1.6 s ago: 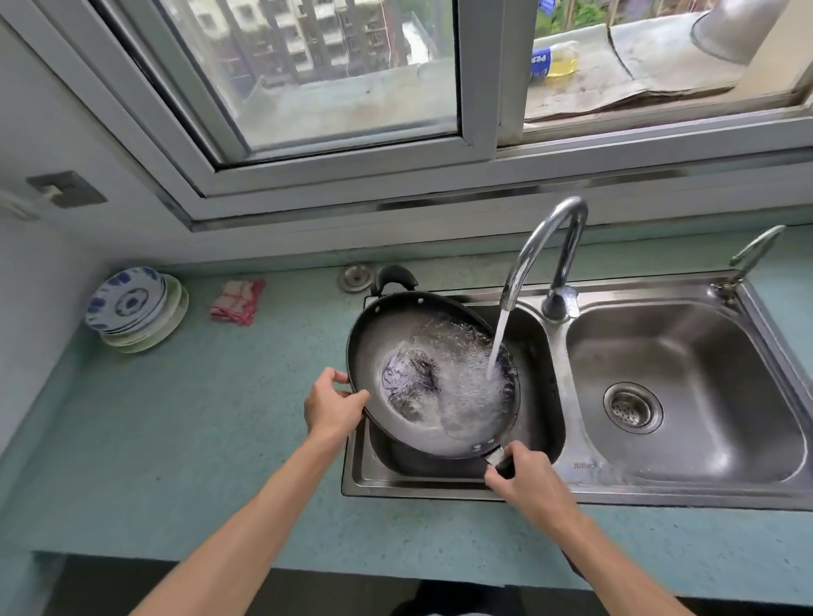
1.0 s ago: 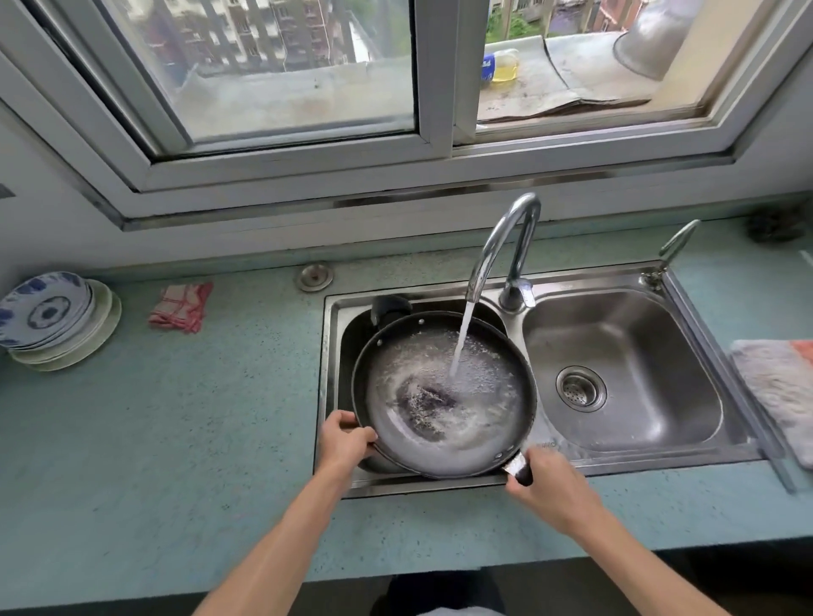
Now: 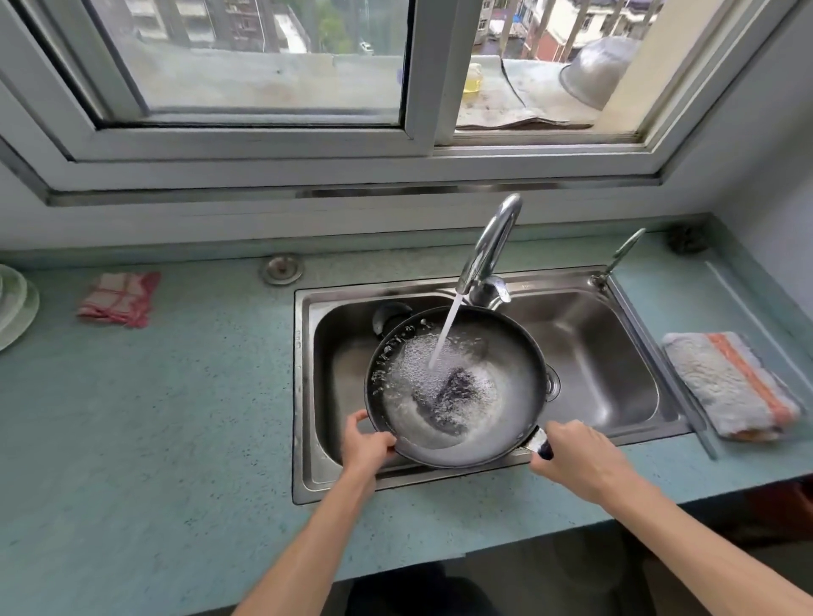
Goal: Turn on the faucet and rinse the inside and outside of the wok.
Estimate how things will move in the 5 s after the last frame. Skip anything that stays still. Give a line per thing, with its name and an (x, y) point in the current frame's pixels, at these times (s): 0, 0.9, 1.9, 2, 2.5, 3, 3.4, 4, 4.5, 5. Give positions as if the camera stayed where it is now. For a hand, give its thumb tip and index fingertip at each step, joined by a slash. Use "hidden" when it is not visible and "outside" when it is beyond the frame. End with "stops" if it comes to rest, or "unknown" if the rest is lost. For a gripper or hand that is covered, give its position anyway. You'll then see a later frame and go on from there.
black wok: (457, 387) (421, 380) (445, 372) (448, 373) (461, 364) (458, 367) (455, 363) (450, 373) (444, 375) (428, 358)
left hand: (392, 447)/(375, 417) (373, 372)/(337, 344) (433, 311)/(399, 291) (437, 314)/(405, 294) (455, 315)/(435, 293) (408, 325)/(385, 311) (428, 365)/(410, 341) (408, 365)/(351, 365) (396, 362)/(346, 372) (366, 339)/(322, 343)
right hand: (538, 449)/(563, 454) (484, 454)/(503, 461) (501, 420)/(527, 438) (503, 422)/(531, 439) (509, 414)/(534, 435) (508, 418)/(534, 437) (508, 412)/(529, 438) (505, 419)/(511, 451) (501, 412)/(510, 445) (491, 395)/(495, 431)

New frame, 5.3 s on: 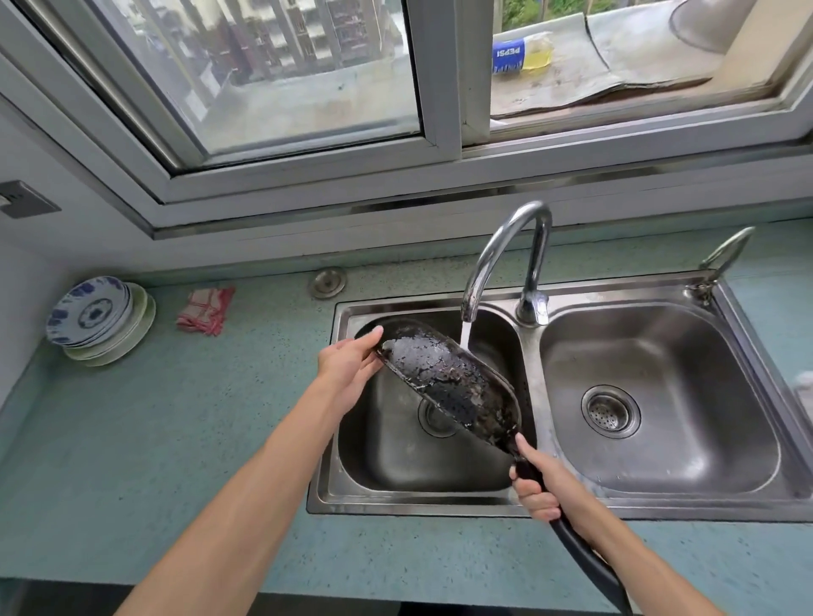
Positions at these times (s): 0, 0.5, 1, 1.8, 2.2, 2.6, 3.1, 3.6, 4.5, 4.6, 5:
black wok: (447, 384) (480, 384) (480, 385) (479, 383) (442, 360) (421, 344) (445, 351) (461, 371) (489, 392) (490, 394) (485, 398)
left hand: (384, 335)/(370, 339) (428, 342)/(411, 332) (434, 334)/(426, 328) (446, 350)/(415, 335) (406, 337)/(382, 324) (388, 329)/(354, 321) (399, 336)/(394, 329) (387, 337)/(399, 340) (455, 315)/(459, 315) (458, 316)/(462, 314) (451, 325)/(456, 321)
right hand: (514, 434)/(513, 476) (535, 441)/(528, 479) (524, 426)/(530, 475) (528, 440)/(530, 482) (509, 396)/(516, 436) (497, 370)/(503, 407) (521, 396)/(528, 432) (535, 427)/(545, 464) (547, 466)/(547, 514) (546, 467)/(544, 515) (542, 470)/(534, 518)

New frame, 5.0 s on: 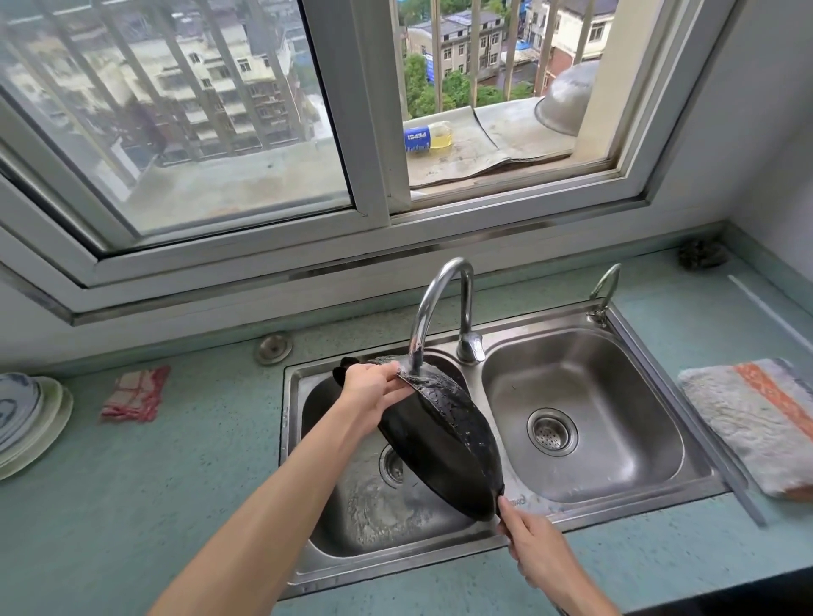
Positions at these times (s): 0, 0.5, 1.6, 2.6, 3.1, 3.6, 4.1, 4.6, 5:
black wok: (441, 436) (414, 431) (387, 428) (356, 442) (339, 441) (326, 451) (322, 442) (308, 425) (310, 442)
left hand: (401, 372)/(405, 368) (344, 415)/(347, 408) (322, 401)/(323, 393) (289, 444)/(279, 425) (263, 513)/(258, 493) (234, 497)/(244, 487) (252, 430)/(234, 415) (258, 396)/(239, 406) (283, 381)/(262, 396)
right hand: (502, 496)/(502, 545) (483, 495)/(488, 513) (458, 510)/(466, 515) (428, 500)/(424, 552) (410, 506)/(410, 545) (379, 526)/(399, 545) (382, 563)/(398, 551) (368, 542)/(384, 541) (369, 558)/(381, 557)

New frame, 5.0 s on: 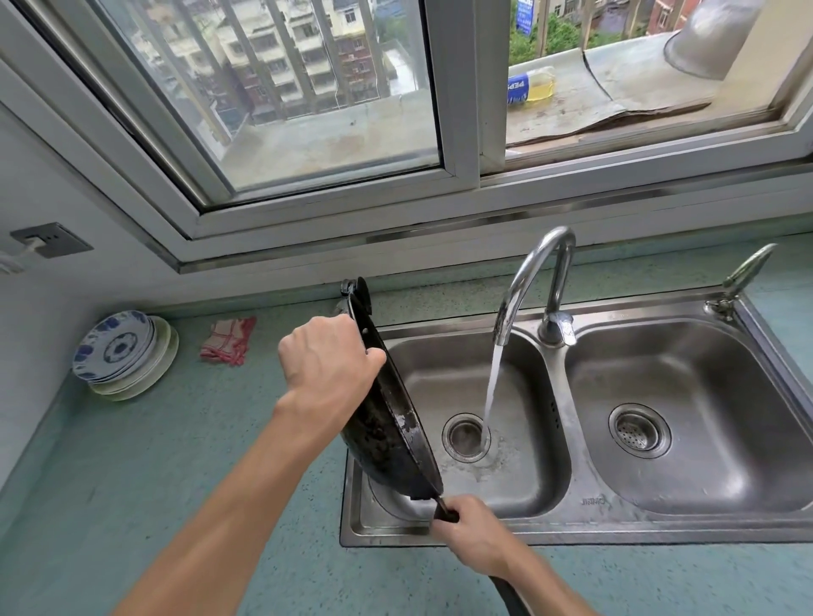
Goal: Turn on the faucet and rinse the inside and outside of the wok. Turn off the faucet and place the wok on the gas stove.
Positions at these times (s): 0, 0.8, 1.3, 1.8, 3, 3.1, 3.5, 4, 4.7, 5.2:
black wok: (387, 409) (409, 390) (424, 417) (442, 395) (442, 406) (444, 407) (443, 404) (398, 419) outside outside
left hand: (366, 346)/(347, 359) (556, 385)/(585, 356) (515, 352)/(564, 320) (530, 369)/(575, 342) (486, 322)/(440, 342) (491, 323)/(444, 341) (442, 347)/(410, 365) (332, 467)/(315, 437) outside outside
right hand: (436, 530)/(450, 532) (484, 504)/(488, 507) (531, 502)/(537, 503) (531, 490)/(541, 494) (484, 535)/(513, 527) (489, 539)/(515, 525) (503, 527)/(517, 525) (490, 525)/(504, 523) outside outside

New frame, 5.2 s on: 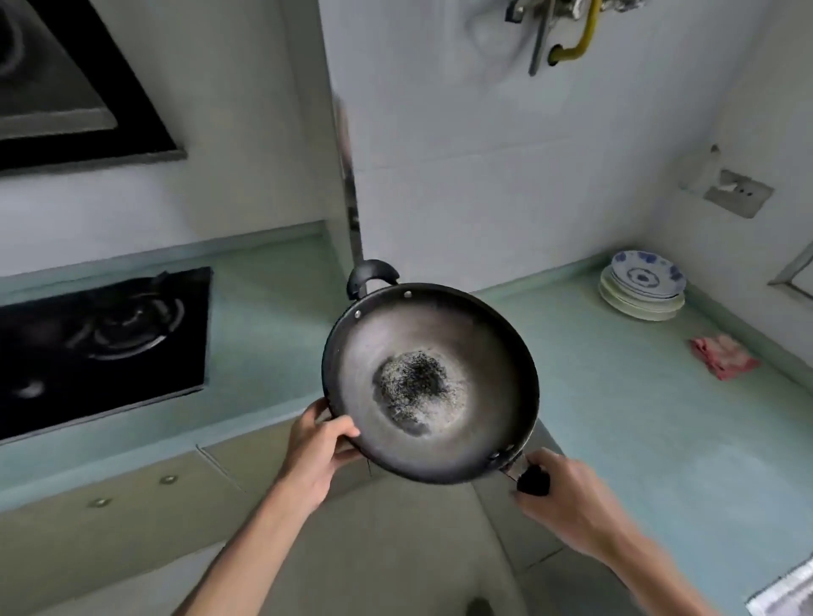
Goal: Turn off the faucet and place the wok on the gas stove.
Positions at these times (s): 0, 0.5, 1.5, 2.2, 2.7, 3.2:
black wok: (431, 384) (253, 345) (81, 280) (102, 284) (109, 284) (87, 284)
left hand: (354, 435)/(356, 408) (190, 415)/(184, 394) (20, 332)/(25, 317) (47, 333)/(55, 318) (50, 328)/(56, 314) (28, 321)/(37, 308)
right hand: (517, 494)/(532, 488) (349, 397)/(354, 388) (154, 316)/(167, 309) (162, 314)/(177, 307) (151, 322)/(165, 320) (113, 331)/(127, 330)

